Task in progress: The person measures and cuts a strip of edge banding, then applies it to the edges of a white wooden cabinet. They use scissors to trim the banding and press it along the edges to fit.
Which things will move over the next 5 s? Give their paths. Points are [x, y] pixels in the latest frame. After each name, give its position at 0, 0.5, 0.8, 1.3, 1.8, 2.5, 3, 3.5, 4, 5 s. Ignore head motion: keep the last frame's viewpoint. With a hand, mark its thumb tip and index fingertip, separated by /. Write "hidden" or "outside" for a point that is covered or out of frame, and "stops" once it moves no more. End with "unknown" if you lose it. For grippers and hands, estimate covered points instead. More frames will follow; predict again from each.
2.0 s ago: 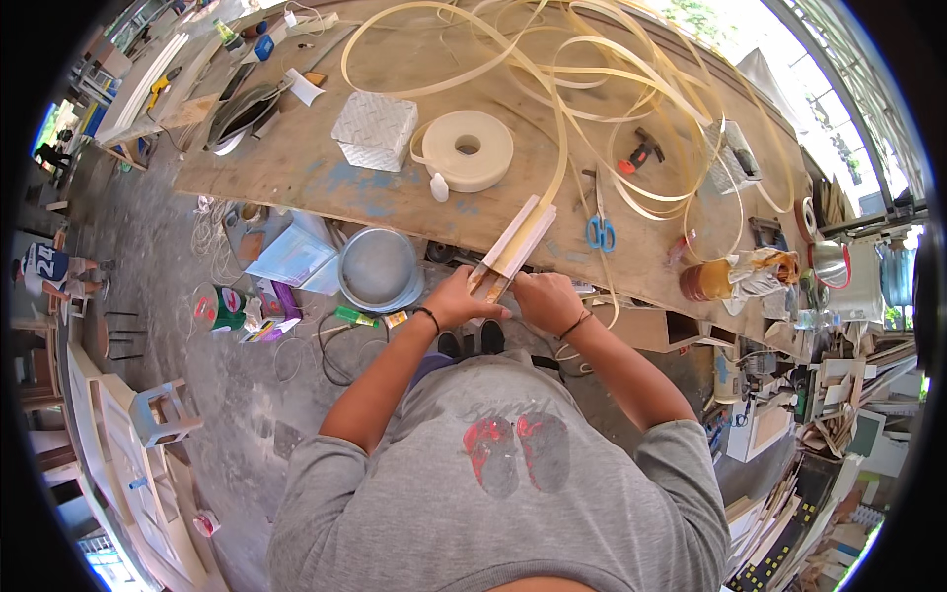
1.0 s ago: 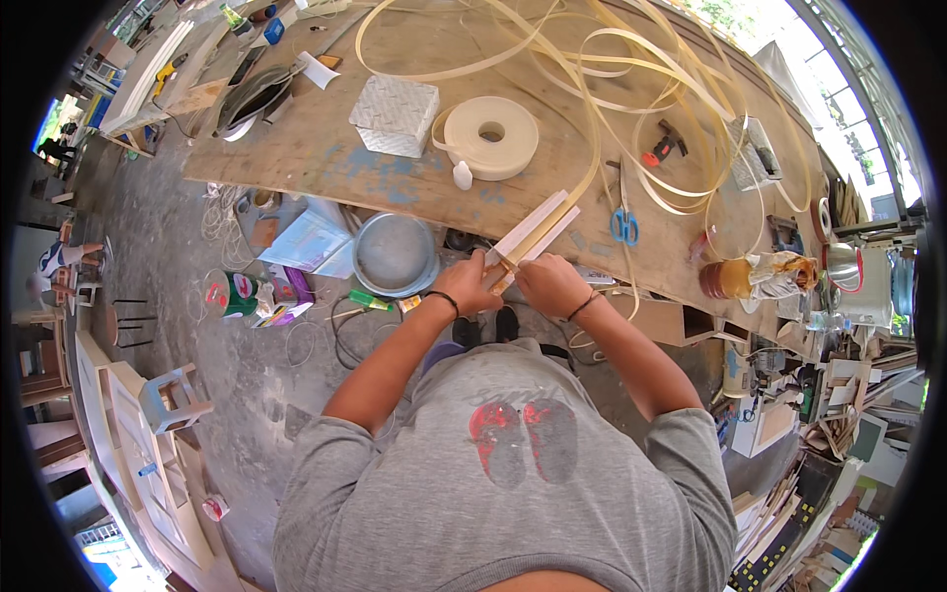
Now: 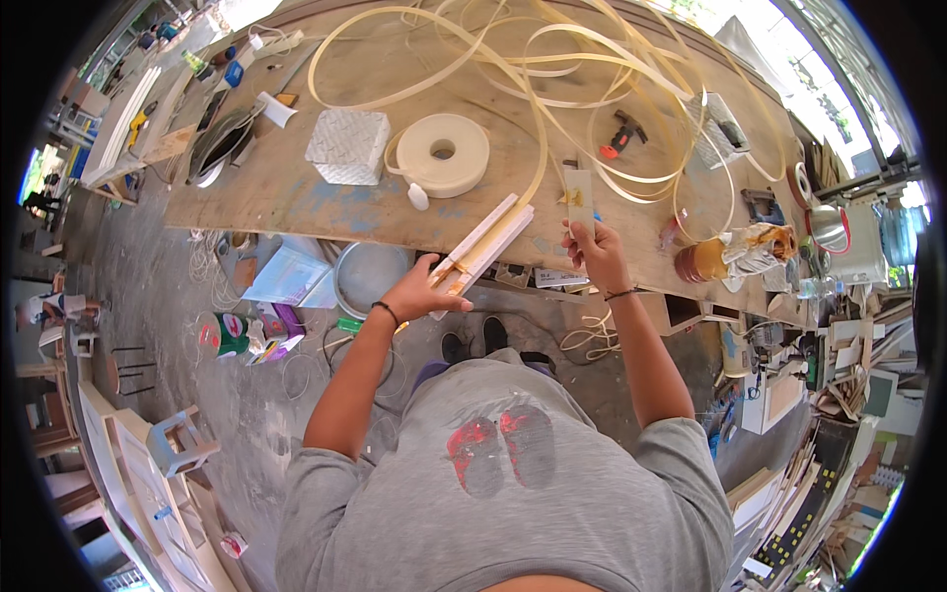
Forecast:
white wooden channel jig: [482, 246] [484, 248] [482, 250] [475, 255] [479, 251] [447, 279] [380, 321] [294, 295] [280, 194] [279, 189]
flat glue-stained spreader: [579, 197] [573, 224] [562, 235] stops
long loose edge banding strip: [533, 98] [533, 98] [533, 98] [533, 98] [525, 86] [522, 83] [514, 79] [515, 86] [509, 91] [547, 122]
left hand: [467, 308]/[434, 258] [462, 319]/[431, 265] [462, 321]/[433, 270] [461, 329]/[427, 273] [460, 323]/[440, 274] [410, 346]/[412, 312] [356, 378]/[350, 345] [261, 352]/[260, 317] [313, 224]/[287, 219] [459, 258]/[454, 247]
right hand: [574, 224]/[564, 234] [559, 238]/[566, 248] [570, 235]/[565, 248] [544, 181]/[537, 192] [541, 167]/[534, 170] [534, 166]/[523, 167] [575, 145]/[563, 145] [608, 207]/[597, 207] [610, 258]/[598, 254] [571, 275]/[568, 269]

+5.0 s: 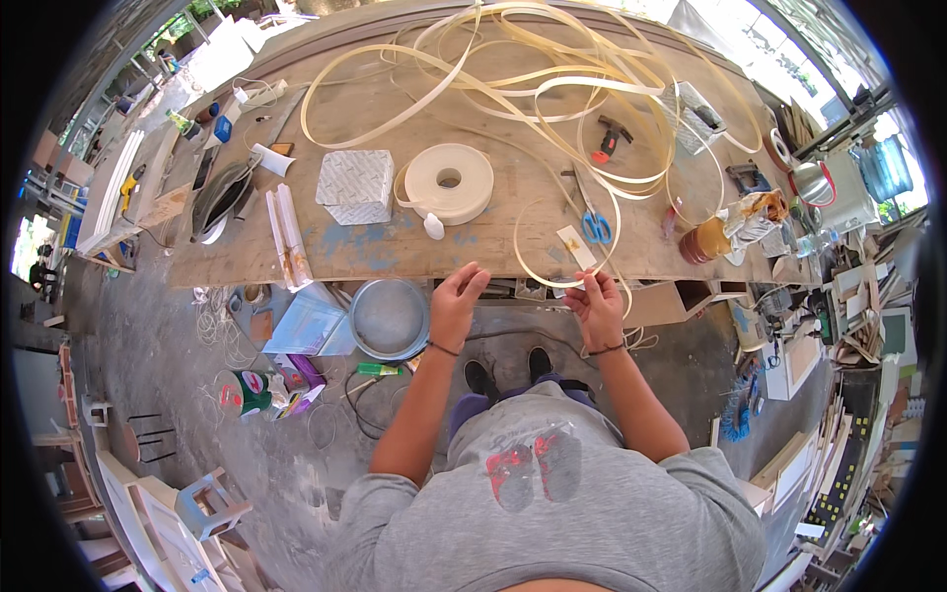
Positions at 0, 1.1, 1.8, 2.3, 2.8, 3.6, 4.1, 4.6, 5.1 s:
flat glue-stained spreader: [576, 247] [576, 247] [576, 247] [565, 245] [623, 249] [608, 311] [636, 294] [699, 240] [811, 243]
long loose edge banding strip: [547, 136] [611, 142] [643, 146] [670, 169] [675, 169] [664, 160] [651, 147] [672, 144] [622, 109]
left hand: [485, 278]/[475, 269] [510, 268]/[507, 260] [462, 301]/[450, 290] [443, 317]/[422, 303] [412, 314]/[394, 295] [549, 327]/[534, 307] [574, 321]/[555, 305] [544, 279]/[533, 257] unknown
right hand: [590, 277]/[586, 272] [614, 281]/[584, 280] [597, 259]/[580, 262] [571, 253]/[575, 241] [615, 263]/[613, 261] [624, 323]/[596, 284] [653, 295]/[619, 261] [712, 248]/[685, 217] [814, 252]/[805, 232]

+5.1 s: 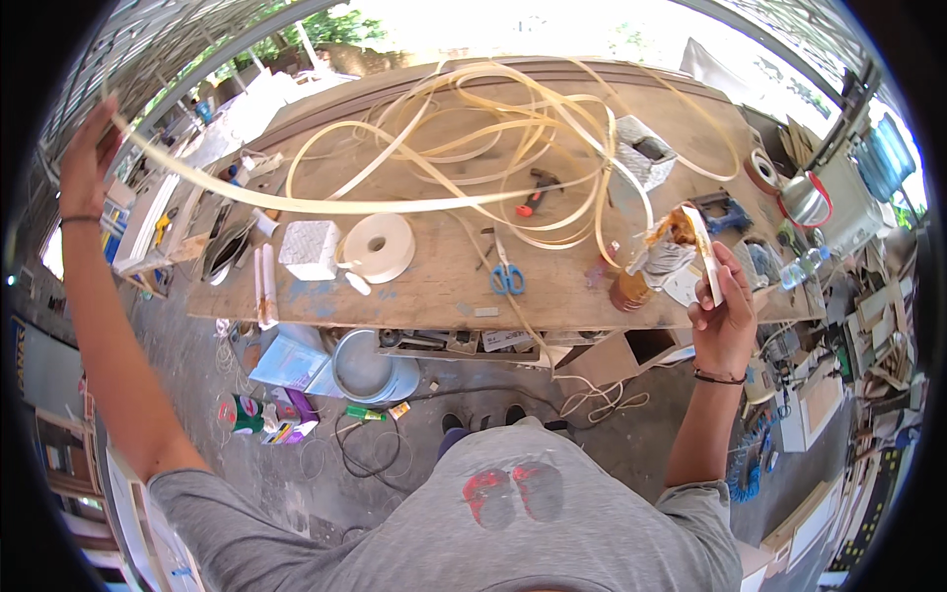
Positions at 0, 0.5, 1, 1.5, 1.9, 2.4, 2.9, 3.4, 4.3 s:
flat glue-stained spreader: [703, 255] [718, 224] [719, 225] [709, 232] [730, 202] [690, 211] [703, 216] [703, 216] [703, 323]
long loose edge banding strip: [459, 163] [464, 197] [465, 196] [464, 194] [500, 156] stops
rag-wrapped bottle of amber glue: [654, 260] [654, 260] [654, 260] [654, 260] [654, 260] [654, 260] [654, 260] [660, 246] [659, 334]
left hand: [107, 110]/[113, 102] [286, 226]/[283, 221] [328, 240]/[323, 228] [387, 268]/[380, 247] [390, 337]/[380, 329] [421, 441]/[421, 447] [428, 419]/[427, 425] [431, 400]/[428, 405] [425, 367]/[424, 356]
right hand: [727, 267]/[716, 245] [730, 226]/[723, 220] [722, 239]/[723, 225] [727, 258]/[724, 245] [742, 234]/[742, 219] [703, 217]/[697, 206] [731, 226]/[744, 211] [626, 263]/[685, 259] [624, 342]/[684, 339]

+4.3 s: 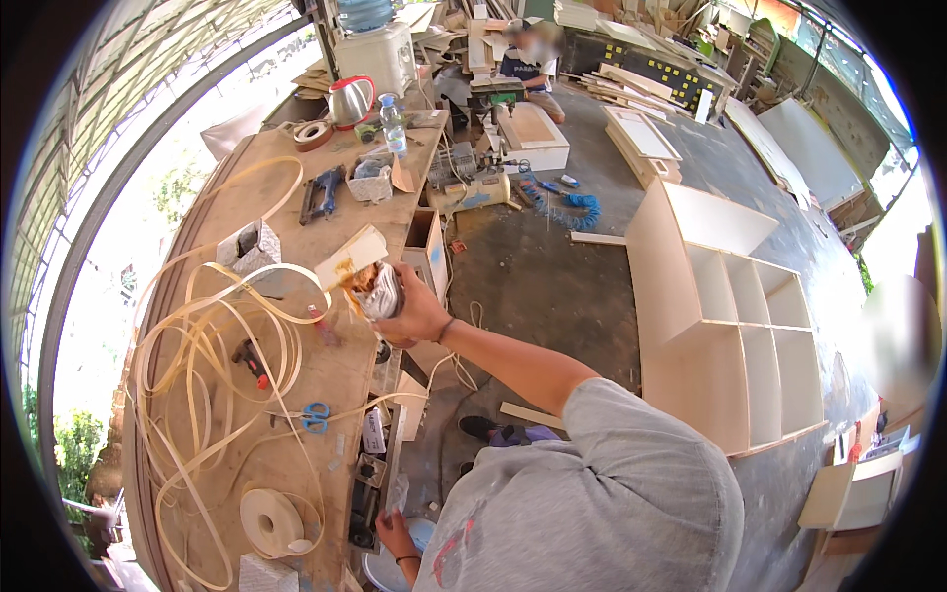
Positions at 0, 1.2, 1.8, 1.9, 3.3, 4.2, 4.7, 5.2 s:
flat glue-stained spreader: [351, 258] [585, 240] [562, 180] [555, 176] [501, 173] [502, 244] [514, 246] [514, 246]
rag-wrapped bottle of amber glue: [377, 293] [572, 299] [553, 230] [549, 226] [508, 209] [506, 261] stops
left hand: [394, 511]/[386, 510] [568, 308]/[546, 296] [567, 247]/[528, 232] [564, 243]/[524, 228] [462, 217]/[419, 207] unknown
right hand: [376, 327]/[389, 269] [606, 319]/[606, 296] [560, 259]/[558, 221] [555, 257]/[549, 218] [515, 228]/[501, 206] [510, 275]/[507, 263] [522, 286]/[519, 268] [552, 268]/[551, 271]

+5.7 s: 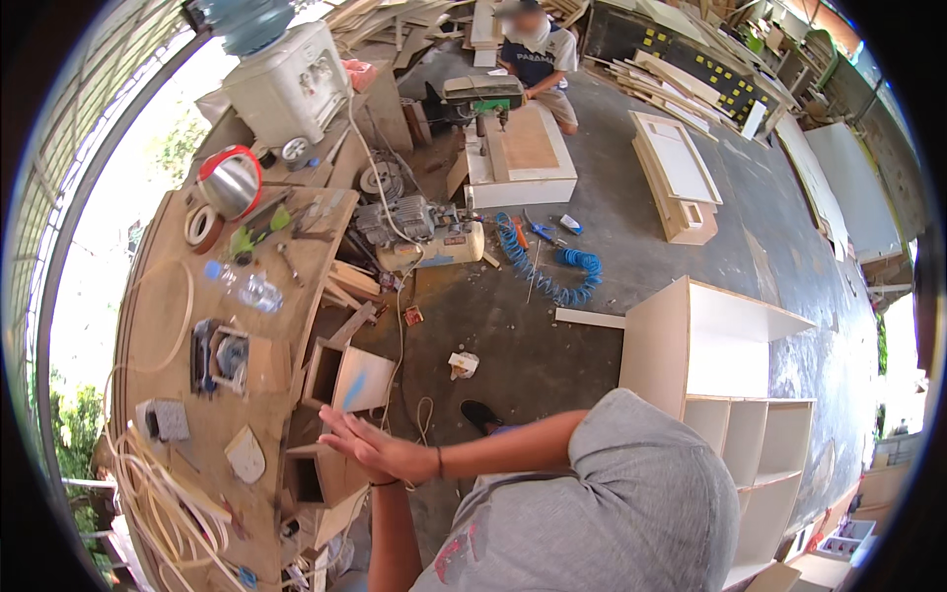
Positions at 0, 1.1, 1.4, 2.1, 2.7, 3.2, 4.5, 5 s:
left hand: [330, 443]/[331, 411] outside outside outside outside outside outside outside
right hand: [360, 453]/[346, 415] outside outside outside outside outside outside outside

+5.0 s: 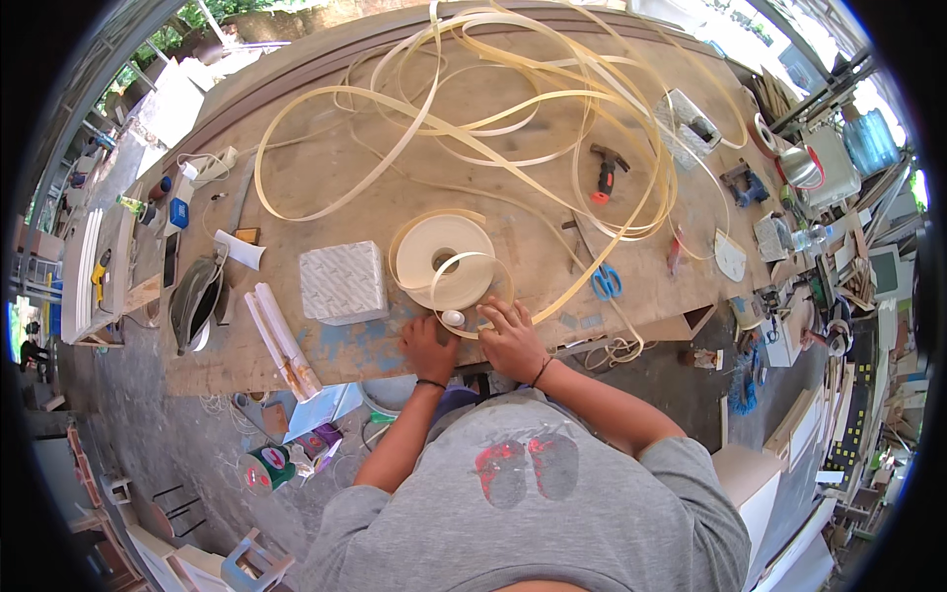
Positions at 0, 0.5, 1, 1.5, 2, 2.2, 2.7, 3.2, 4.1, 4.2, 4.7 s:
long loose edge banding strip: [511, 163] [513, 165] [483, 144] [453, 120] [459, 116] [469, 121] [469, 121] [469, 121] [472, 135] [471, 133] [484, 128]
small white squeeze bottle: [453, 318] [453, 318] [448, 323] [370, 351] [364, 348] [364, 346] [358, 353] [358, 353] hidden hidden hidden
left hand: [458, 332]/[438, 318] [471, 328]/[446, 317] [465, 324]/[445, 316] [389, 345]/[367, 341] [380, 342]/[355, 339] [381, 342]/[353, 339] [365, 367]/[323, 367] [393, 222]/[336, 209] [418, 135]/[388, 144] [430, 141]/[396, 136] [436, 148]/[421, 117]
right hand: [488, 345]/[487, 339] [487, 346]/[476, 331] [483, 349]/[479, 338] [552, 236]/[551, 210] [689, 159]/[684, 146] [739, 146]/[735, 132] [722, 193]/[718, 179] [673, 275]/[667, 260] [664, 309]/[670, 293] [661, 310]/[668, 294] [625, 299]/[629, 278]

